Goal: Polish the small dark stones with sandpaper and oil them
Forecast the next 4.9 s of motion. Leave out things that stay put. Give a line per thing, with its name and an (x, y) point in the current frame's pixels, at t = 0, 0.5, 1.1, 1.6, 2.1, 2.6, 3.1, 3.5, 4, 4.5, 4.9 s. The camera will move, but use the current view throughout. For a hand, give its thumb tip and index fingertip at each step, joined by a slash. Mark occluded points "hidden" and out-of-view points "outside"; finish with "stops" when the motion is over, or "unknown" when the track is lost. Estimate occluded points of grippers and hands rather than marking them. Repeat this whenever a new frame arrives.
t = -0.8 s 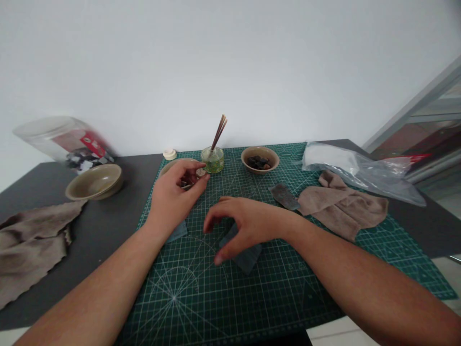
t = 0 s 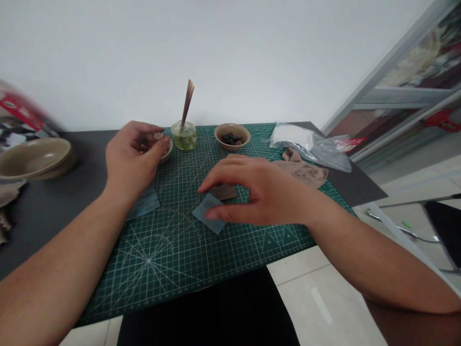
small brownish stone: (158, 136) (161, 137) (164, 144) (167, 150) (170, 147) (173, 143) (180, 149) (179, 152) (181, 153) stops
blue-grey sandpaper square with pale back: (211, 212) (212, 206) (188, 151) (201, 149) (210, 184) (198, 140) (198, 144) (197, 148) (197, 150) (199, 148) (200, 147)
left hand: (171, 138)/(161, 130) (172, 141)/(166, 134) (178, 155)/(174, 155) (175, 150)/(172, 158) (195, 187)/(196, 187) (176, 148)/(171, 141) (179, 153)/(179, 152) (180, 155)/(180, 159) (180, 156)/(181, 161) stops
right hand: (210, 217)/(200, 197) (216, 233)/(208, 228) (189, 130)/(193, 123) (201, 153)/(194, 147) (213, 192)/(214, 184) (183, 138)/(193, 146) (183, 142)/(190, 140) (181, 143)/(185, 148) (182, 143)/(184, 150) (182, 145)/(184, 152) (183, 142)/(188, 151)

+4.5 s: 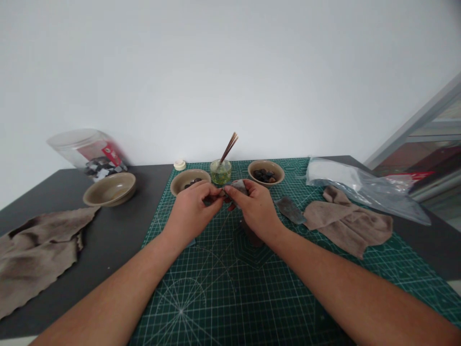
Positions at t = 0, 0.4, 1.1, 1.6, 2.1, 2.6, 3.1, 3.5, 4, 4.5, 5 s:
blue-grey sandpaper square with pale back: (237, 187) (238, 187) (237, 186) (239, 187) (246, 181) (242, 184) (235, 196) (235, 193) (238, 192) (235, 189) (238, 194)
left hand: (221, 196)/(220, 201) (222, 197)/(221, 202) (223, 199)/(222, 202) (222, 199)/(223, 202) (226, 195)/(222, 189) (227, 195)/(225, 184) (222, 198)/(219, 193) (222, 198)/(219, 199) (226, 202)/(223, 200) (223, 198)/(218, 192) (223, 195)/(219, 190)
right hand: (225, 187)/(225, 192) (226, 185)/(229, 192) (227, 184)/(230, 191) (228, 184)/(231, 193) (237, 178)/(240, 178) (232, 187)/(240, 184) (227, 191)/(228, 189) (225, 189)/(225, 191) (230, 183)/(232, 186) (225, 195)/(238, 183) (227, 194)/(218, 187)

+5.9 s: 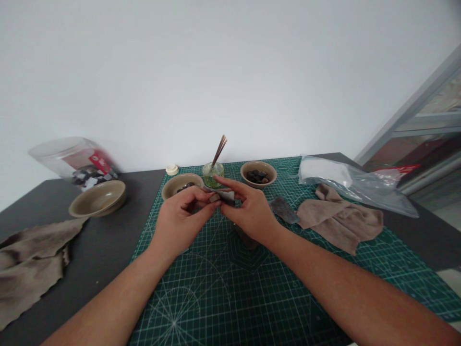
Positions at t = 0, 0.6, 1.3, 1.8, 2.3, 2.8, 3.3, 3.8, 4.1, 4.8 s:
small brownish stone: (215, 197) hidden hidden (206, 190) (208, 189) (204, 190) (200, 192) (202, 197) (205, 206) (206, 222)
blue-grey sandpaper square with pale back: (226, 195) (211, 195) (209, 191) (215, 185) (222, 186) (204, 193) (216, 193) (218, 213) (205, 245) (206, 239)
left hand: (217, 203)/(213, 204) (214, 202)/(213, 202) (211, 198)/(203, 203) (210, 195)/(199, 200) (212, 195)/(209, 189) (210, 201)/(208, 204) (206, 198)/(195, 197) (204, 203)/(203, 193) (208, 215)/(207, 199) (212, 229)/(212, 216)
right hand: (221, 204)/(212, 178) (223, 204)/(207, 194) (221, 202)/(205, 187) (224, 195)/(210, 182) (230, 192)/(219, 176) (220, 205)/(203, 191) (224, 197)/(216, 185) (210, 221)/(212, 208) (203, 230)/(206, 226) (217, 229)/(205, 219)

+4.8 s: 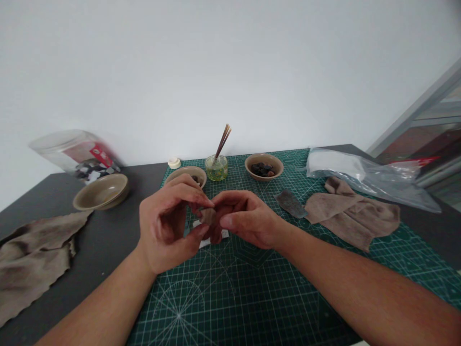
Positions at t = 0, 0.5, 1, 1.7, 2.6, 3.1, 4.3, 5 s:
small brownish stone: (208, 216) (213, 235) (220, 208) (215, 210) hidden hidden hidden hidden
blue-grey sandpaper square with pale back: (209, 235) (209, 235) (209, 235) (211, 231) (207, 232) (209, 231) (202, 235) (199, 233)
left hand: (215, 224)/(215, 209) (212, 246)/(228, 230) (198, 204)/(208, 194) (204, 232)/(210, 226) (200, 233)/(202, 226) (198, 235)/(206, 227) (198, 248)/(204, 227) (199, 247)/(205, 226)
right hand: (221, 224)/(207, 213) (225, 246)/(213, 233) (220, 213)/(215, 208) (218, 218)/(204, 206) (215, 237)/(213, 237) (223, 231)/(222, 233) (205, 238)/(206, 240) (203, 239)/(205, 241)

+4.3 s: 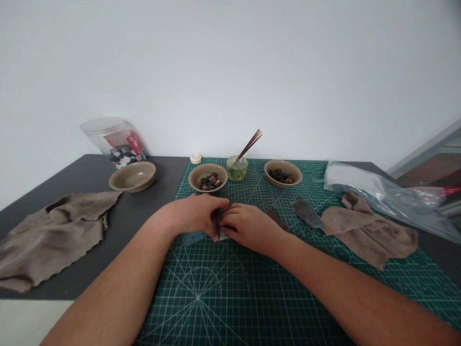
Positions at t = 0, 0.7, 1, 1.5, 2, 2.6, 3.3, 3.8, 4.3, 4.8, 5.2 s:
small brownish stone: hidden hidden hidden hidden (223, 214) (222, 191) (222, 186) (222, 185) (223, 186) (228, 188) (238, 199)
blue-grey sandpaper square with pale back: (221, 228) (219, 226) (218, 224) (223, 225) (230, 224) (253, 211) (237, 213) (235, 211) (239, 212) (235, 221) (235, 221)
left hand: (217, 240)/(223, 221) (218, 239)/(224, 221) (217, 239)/(223, 219) (219, 237)/(222, 219) (223, 222)/(223, 219) (221, 200)/(229, 196) (221, 193)/(233, 189) (223, 193)/(222, 181) (225, 195)/(220, 183) (233, 195)/(229, 185) (233, 207)/(237, 199)
right hand: (224, 232)/(223, 233) (222, 232)/(223, 234) (222, 232)/(224, 233) (228, 228)/(226, 229) (231, 232)/(228, 212) (239, 218)/(242, 215) (236, 221)/(236, 220) (235, 219)/(235, 219) (238, 219)/(235, 214) (234, 214)/(235, 201) (238, 208)/(240, 195)

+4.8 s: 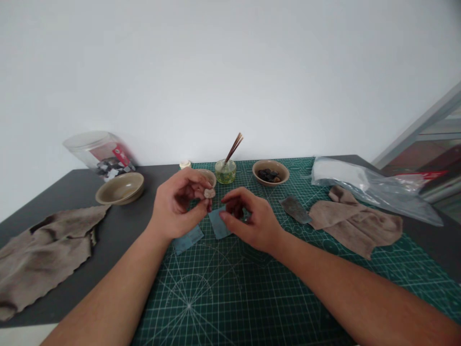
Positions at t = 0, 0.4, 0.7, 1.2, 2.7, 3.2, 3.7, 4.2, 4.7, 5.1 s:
small brownish stone: (209, 193) (221, 203) (225, 204) (219, 215) (219, 223) (199, 248) (196, 255) (199, 250) (199, 248) (199, 245)
blue sandpaper square with white back: (187, 239) (187, 239) (187, 239) (186, 238) (180, 272) (184, 276) (184, 276) (184, 276) (186, 271) (185, 261)
left hand: (214, 200)/(210, 190) (218, 212)/(220, 203) (205, 218)/(213, 198) (180, 264)/(182, 228) (170, 263)/(166, 268) (186, 264)/(185, 243) (190, 268)/(188, 254) (184, 262)/(182, 250) (192, 281)/(199, 260) (192, 268)/(197, 255)
right hand: (219, 218)/(220, 205) (220, 212)/(223, 199) (221, 208)/(228, 200) (214, 229)/(213, 212) (217, 233)/(207, 223) (206, 263)/(198, 239) (198, 274)/(193, 255) (200, 264)/(191, 243) (204, 256)/(198, 239) (204, 260)/(206, 244)

